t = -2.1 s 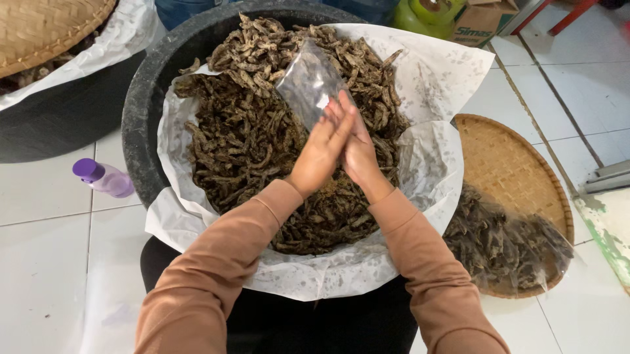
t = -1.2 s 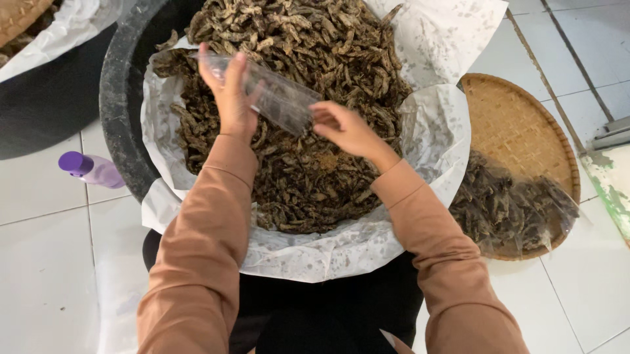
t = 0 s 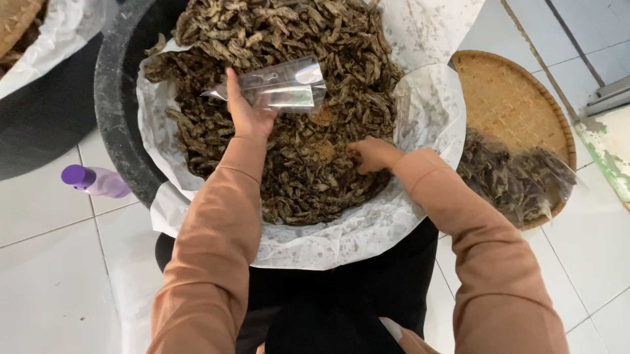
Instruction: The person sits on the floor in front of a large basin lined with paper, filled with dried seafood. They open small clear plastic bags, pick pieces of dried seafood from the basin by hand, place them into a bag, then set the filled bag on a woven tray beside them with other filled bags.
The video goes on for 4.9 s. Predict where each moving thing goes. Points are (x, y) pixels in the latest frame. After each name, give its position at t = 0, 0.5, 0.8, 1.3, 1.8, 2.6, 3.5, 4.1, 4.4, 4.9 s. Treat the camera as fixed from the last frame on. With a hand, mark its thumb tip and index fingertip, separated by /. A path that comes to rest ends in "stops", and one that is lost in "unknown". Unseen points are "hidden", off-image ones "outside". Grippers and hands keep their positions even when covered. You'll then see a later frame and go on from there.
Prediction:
clear plastic bag: (276, 87) (273, 78) (276, 78) (266, 80) (277, 81) (271, 75) (265, 72) (259, 73) (259, 73) (263, 64)
handful of dried seafood: (354, 155) (388, 62) (339, 35) (329, 48) (326, 69) (309, 45) (300, 70) hidden hidden hidden
left hand: (228, 71)/(247, 74) (218, 77)/(252, 70) (224, 84)/(255, 79) (217, 85)/(251, 74) (225, 83)/(264, 69) (218, 91)/(252, 70) (207, 88)/(245, 63) (210, 64)/(238, 51) (202, 64)/(226, 48) (226, 63)/(247, 50)
right hand: (361, 174)/(348, 152) (379, 64)/(380, 31) (336, 54)/(324, 36) (331, 66)/(329, 39) (318, 83)/(306, 38) (294, 46)/(315, 36) (314, 76)/(317, 53) (301, 111)/(306, 111) (302, 117)/(314, 117) (300, 85)/(294, 71)

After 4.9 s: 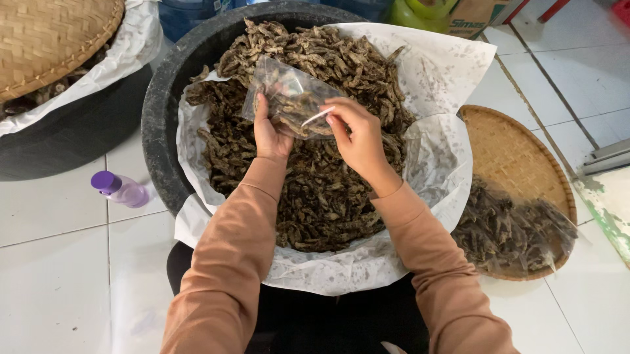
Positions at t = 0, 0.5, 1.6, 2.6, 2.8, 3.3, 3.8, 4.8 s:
clear plastic bag: (293, 98) (295, 106) (305, 93) (306, 96) (289, 97) (271, 96) (277, 96) (268, 96)
left hand: (259, 95)/(278, 86) (255, 100)/(278, 89) (271, 91)/(297, 87) (278, 92)/(302, 91) (255, 93)/(279, 85) (232, 96)/(252, 84) (238, 96)/(262, 86) (234, 102)/(253, 91)
right hand: (327, 119)/(324, 107) (339, 118)/(319, 102) (331, 118)/(333, 96) (310, 127)/(299, 99) (327, 112)/(316, 105) (312, 153)/(309, 148) (335, 119)/(337, 119) (324, 140)/(320, 131)

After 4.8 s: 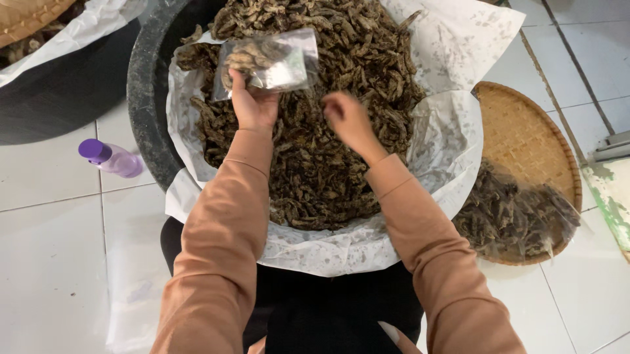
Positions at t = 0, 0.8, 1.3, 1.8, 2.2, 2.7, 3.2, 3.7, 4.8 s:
clear plastic bag: (268, 63) (261, 63) (265, 66) (266, 67) (289, 76) (290, 67) (301, 67) (243, 54) (260, 65)
few dried seafood pieces: hidden hidden hidden (345, 50) (354, 31) (324, 54) hidden hidden hidden
left hand: (230, 68)/(252, 56) (222, 67)/(243, 56) (227, 68)/(248, 58) (226, 75)/(245, 61) (248, 84)/(267, 73) (260, 70)/(283, 65) (267, 69)/(293, 65) (209, 58)/(237, 47) (233, 61)/(254, 51)
right hand: (326, 114)/(322, 104) (286, 153)/(271, 140) (284, 170)/(264, 157) (362, 53)/(364, 46) (372, 46)/(378, 41) (335, 71)/(324, 59) (335, 70)/(342, 61) (301, 124)/(299, 105) (335, 75)/(322, 66)

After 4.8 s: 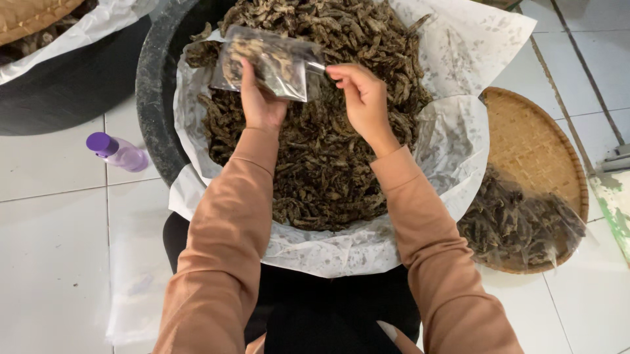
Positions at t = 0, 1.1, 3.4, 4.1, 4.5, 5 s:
clear plastic bag: (268, 64) (258, 65) (554, 216) hidden hidden hidden
round woven tray: (515, 179) (515, 179) (515, 179) (511, 184) (514, 191) (521, 195)
left hand: (241, 60)/(262, 50) (226, 59)/(248, 46) (95, 238)/(82, 242) (58, 273)/(64, 275) (33, 212)/(44, 214) (340, 75)/(333, 66)
right hand: (341, 76)/(329, 67) (359, 68)/(365, 51) (563, 222)/(582, 215) (447, 235)/(450, 230) (511, 276)/(511, 273) (464, 180)/(466, 172)

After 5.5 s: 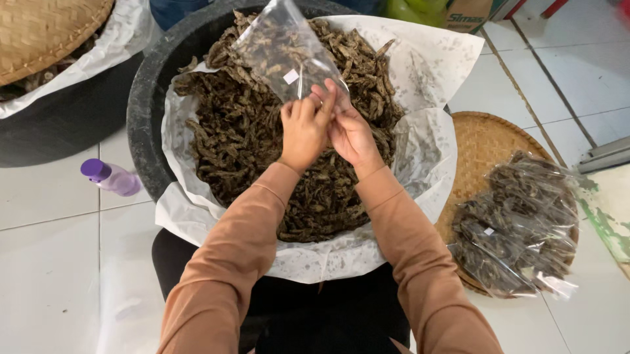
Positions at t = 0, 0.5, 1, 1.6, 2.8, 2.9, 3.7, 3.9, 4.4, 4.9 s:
clear plastic bag: (288, 54) (331, 103) (292, 121) (262, 108) (272, 96) (267, 97) (283, 114) (306, 123) (297, 128) (303, 127)
handful of dried seafood: hidden hidden hidden hidden hidden hidden (360, 118) (376, 107) (337, 113) hidden
left hand: (326, 115)/(333, 88) (320, 102)/(275, 69) (284, 97)/(260, 71) (208, 88)/(216, 94) (218, 102)/(247, 103) (212, 102)/(240, 105) (233, 105)/(255, 113) (258, 111)/(280, 121) (247, 118)/(272, 126) (259, 114)/(284, 120)
right hand: (335, 113)/(329, 84) (333, 104)/(328, 76) (287, 143)/(281, 115) (300, 175)/(287, 165) (336, 111)/(346, 102) (312, 168)/(340, 140) (360, 109)/(361, 103) (381, 97)/(381, 89) (340, 118)/(334, 98) (335, 117)/(327, 111)

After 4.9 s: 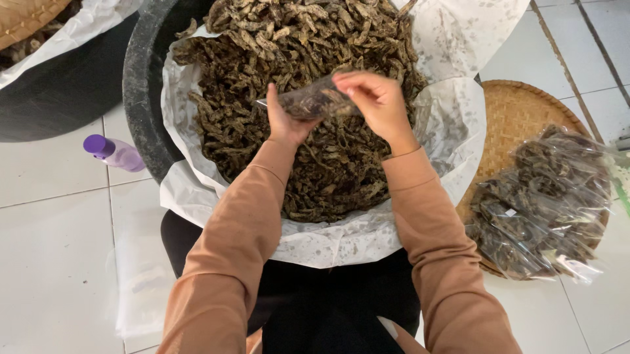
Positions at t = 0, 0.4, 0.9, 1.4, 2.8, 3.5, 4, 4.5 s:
clear plastic bag: (315, 99) (275, 51) (284, 75) (318, 97) (292, 81) (300, 82) (306, 85) (305, 74)
left hand: (266, 85)/(294, 90) (218, 69)/(256, 58) (236, 80)/(258, 83) (275, 92)/(293, 98) (248, 62)/(277, 54) (269, 68)/(291, 65) (275, 85)/(289, 78) (282, 91)/(297, 81)
right hand: (351, 89)/(341, 82) (321, 167)/(326, 117) (350, 75)/(377, 43) (357, 65)/(385, 40) (317, 112)/(314, 105) (325, 90)/(316, 80) (334, 74)/(340, 79) (328, 88)/(335, 77)

